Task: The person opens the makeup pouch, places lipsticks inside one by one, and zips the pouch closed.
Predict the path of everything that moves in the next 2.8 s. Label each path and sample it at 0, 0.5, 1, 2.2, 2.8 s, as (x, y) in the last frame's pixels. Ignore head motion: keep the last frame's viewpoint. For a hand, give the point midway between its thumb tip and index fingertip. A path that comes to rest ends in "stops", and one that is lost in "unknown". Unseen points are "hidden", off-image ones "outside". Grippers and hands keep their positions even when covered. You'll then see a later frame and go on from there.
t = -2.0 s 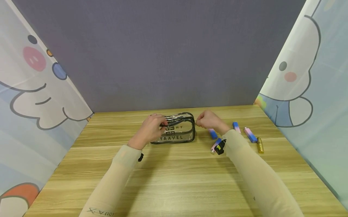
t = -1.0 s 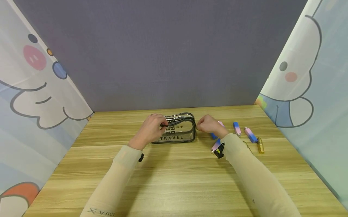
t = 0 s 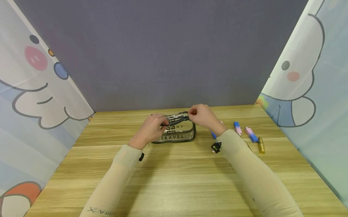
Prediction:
left hand: (166, 127) (166, 125) (161, 121) (160, 122) (162, 126)
right hand: (188, 116) (182, 123) (182, 124) (191, 121) (204, 125)

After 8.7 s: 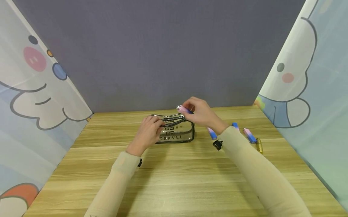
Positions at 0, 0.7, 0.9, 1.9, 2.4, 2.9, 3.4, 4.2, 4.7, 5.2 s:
pink and blue lipstick: (184, 110) (177, 109) (177, 110) (172, 118) (171, 139) stops
right hand: (181, 112) (175, 112) (174, 113) (169, 120) (168, 120) (173, 118) (184, 115) (202, 116) (208, 123) (211, 134)

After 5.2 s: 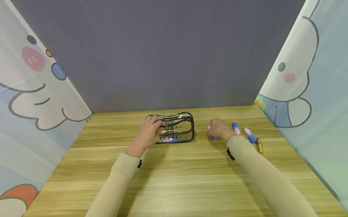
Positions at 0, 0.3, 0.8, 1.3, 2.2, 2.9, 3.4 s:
pink and blue lipstick: (212, 132) (211, 132) (209, 131) (208, 132) (206, 129) (203, 121) (200, 118)
right hand: (211, 134) (212, 135) (209, 133) (209, 134) (204, 132) (203, 122) (199, 119)

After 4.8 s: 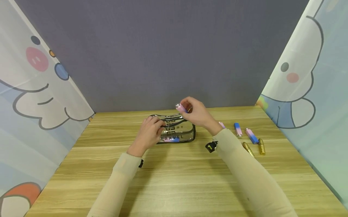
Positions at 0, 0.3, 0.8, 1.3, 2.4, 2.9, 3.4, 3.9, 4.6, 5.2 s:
pink and blue lipstick: (182, 109) (178, 109) (173, 114) (173, 118) (183, 133) stops
right hand: (179, 110) (174, 110) (169, 115) (170, 120) (170, 119) (180, 118) (195, 116) (210, 116) (223, 123) (222, 127)

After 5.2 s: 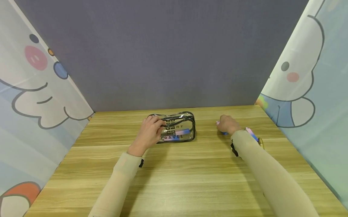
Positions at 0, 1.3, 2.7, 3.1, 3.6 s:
pink and blue lipstick: (222, 128) (215, 128) (208, 124) (206, 121) (203, 117)
right hand: (221, 126) (215, 130) (207, 126) (205, 123) (202, 117)

